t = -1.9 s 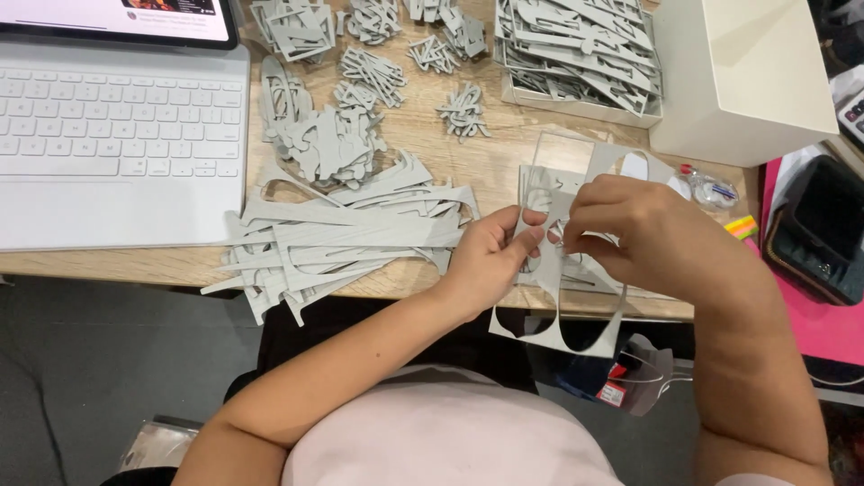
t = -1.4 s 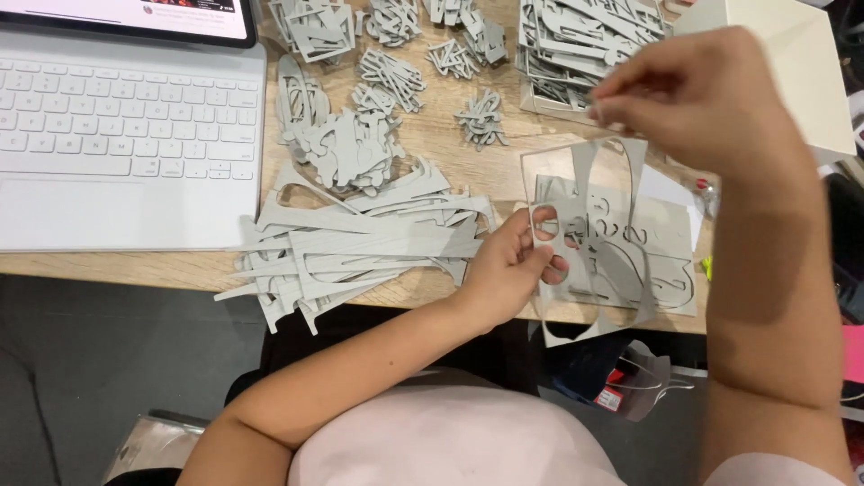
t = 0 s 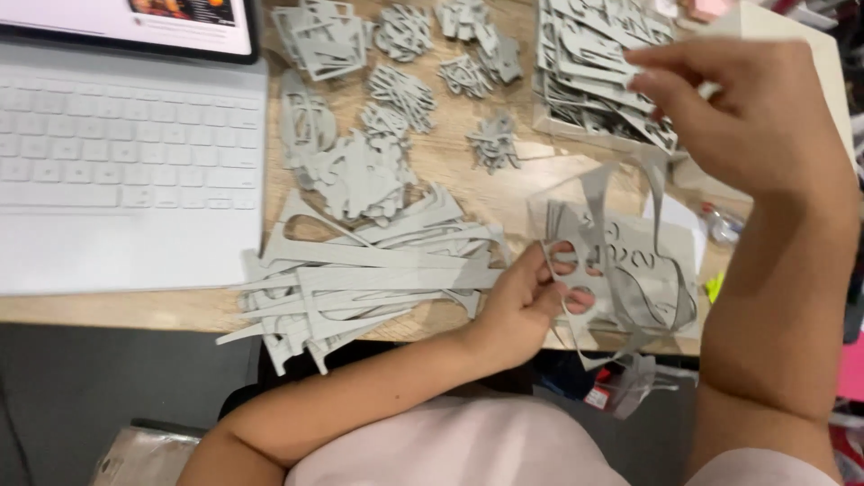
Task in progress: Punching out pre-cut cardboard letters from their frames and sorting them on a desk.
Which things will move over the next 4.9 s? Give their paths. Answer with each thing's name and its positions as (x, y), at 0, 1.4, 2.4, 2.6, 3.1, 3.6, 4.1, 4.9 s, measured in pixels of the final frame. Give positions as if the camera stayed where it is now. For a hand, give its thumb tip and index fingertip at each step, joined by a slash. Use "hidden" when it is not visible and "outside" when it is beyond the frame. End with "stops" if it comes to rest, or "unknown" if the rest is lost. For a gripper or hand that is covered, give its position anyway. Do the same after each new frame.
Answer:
small narrow grey cardboard letter: hidden hidden (602, 279) (592, 291) (500, 28) hidden hidden hidden
irregular grey cardboard cutout: hidden (624, 247) (624, 247) (624, 247) (624, 247) (631, 252) (634, 236) (409, 153)
left hand: (562, 281)/(572, 253) (582, 295)/(587, 263) (586, 287)/(584, 261) (587, 295)/(584, 274) (502, 42)/(498, 40) (555, 102)/(553, 75) (575, 265)/(582, 203) (389, 108)/(384, 108)

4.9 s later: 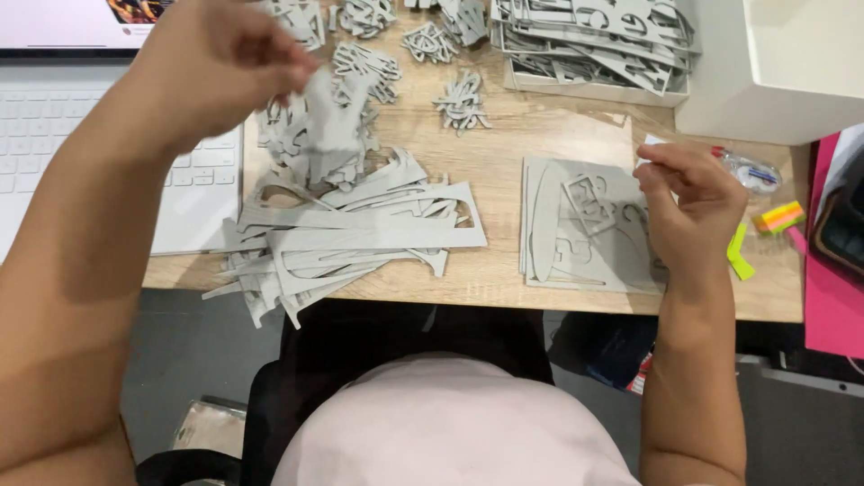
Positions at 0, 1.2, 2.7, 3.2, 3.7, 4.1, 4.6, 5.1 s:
irregular grey cardboard cutout: (335, 115) (317, 138) (334, 133) (328, 140) (323, 146) stops
small rectangular grey cardboard frame: (590, 205) (590, 205) (590, 205) (590, 205) (586, 202) (561, 127) (387, 131) (305, 40)
left hand: (310, 74)/(309, 75) (315, 170)/(294, 105) (316, 182)/(301, 113) (365, 189)/(347, 124) (511, 274)/(510, 235) (535, 270)/(534, 222) (363, 134)/(356, 111) (278, 25)/(277, 8)
right hand: (642, 164)/(645, 153) (348, 156)/(348, 133) (369, 131)/(370, 131) (624, 13)/outside (593, 232)/(570, 177) (587, 131)/(598, 107) (422, 168)/(435, 160) (557, 176)/(546, 156)

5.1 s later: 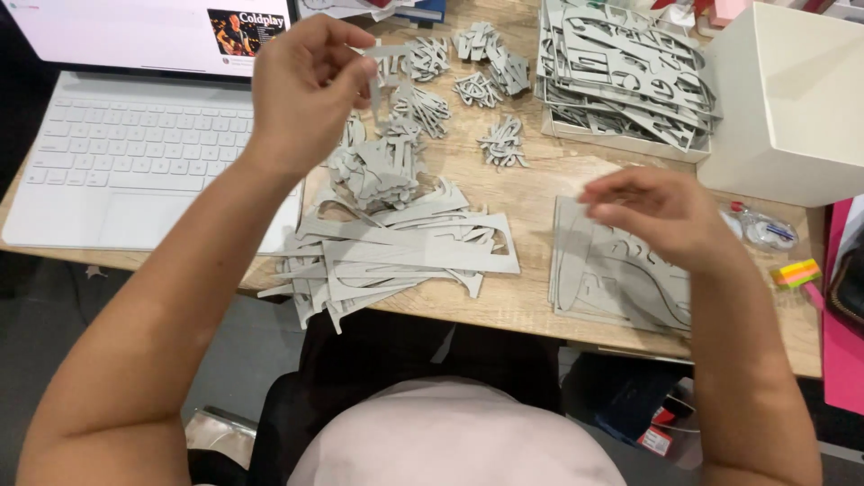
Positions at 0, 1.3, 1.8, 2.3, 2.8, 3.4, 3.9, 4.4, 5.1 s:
small rectangular grey cardboard frame: (391, 78) hidden (356, 72) (356, 72) (356, 72) (356, 72) (356, 72) (356, 72) hidden
long oval grey cardboard piece: (572, 254) (572, 254) (572, 254) hidden hidden (579, 256) hidden hidden (583, 269)
left hand: (369, 65)/(372, 51) (415, 12)/outside (599, 41)/outside (584, 303)/(593, 239) (589, 323)/(594, 261) (574, 309)/(584, 296) (583, 327)/(582, 313) (582, 327)/(584, 313) (565, 308)/(580, 264)
right hand: (595, 212)/(585, 194) (738, 235)/(740, 231) (727, 241)/(729, 238) (649, 264)/(675, 237) (625, 290)/(648, 232) (613, 112)/(621, 80) (451, 34)/(445, 24) (429, 45)/(429, 2) (650, 295)/(652, 273)

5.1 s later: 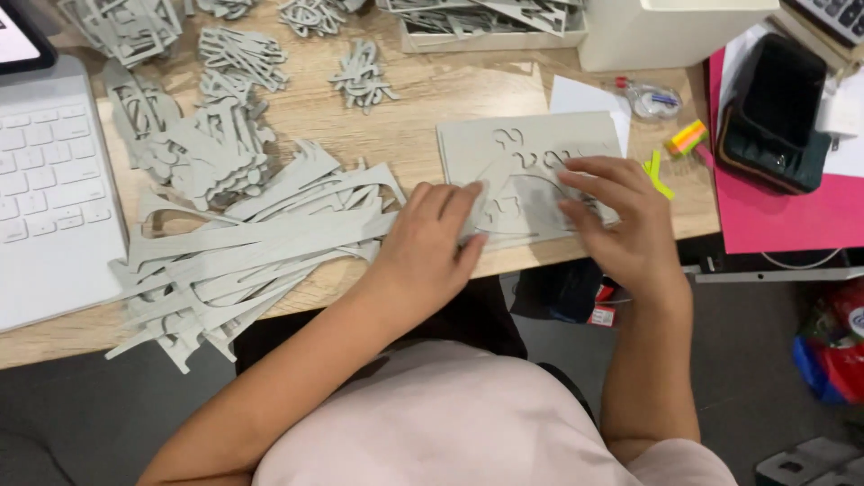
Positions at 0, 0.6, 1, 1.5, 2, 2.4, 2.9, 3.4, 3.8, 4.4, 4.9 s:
long oval grey cardboard piece: (486, 193) (446, 146) (439, 148) (453, 159) (448, 167) (439, 155) (445, 168) (446, 189) (442, 205) (429, 213) (429, 202)
left hand: (477, 241)/(478, 190) (449, 191)/(405, 138) (447, 195)/(438, 176) (442, 198)/(437, 162) (438, 198)/(438, 165) (439, 192)/(427, 158) (446, 202)/(432, 153) (441, 221)/(437, 159) (428, 189)/(436, 174) (401, 171)/(422, 190) (423, 175)/(434, 175)
right hand: (557, 202)/(553, 178) (485, 174)/(486, 157) (457, 190)/(452, 177) (457, 199)/(450, 193) (459, 201)/(453, 206) (481, 16)/(480, 21) (446, 149)/(438, 142) (451, 170)/(443, 139) (440, 182)/(444, 154) (427, 166)/(430, 161) (435, 156)/(443, 147)

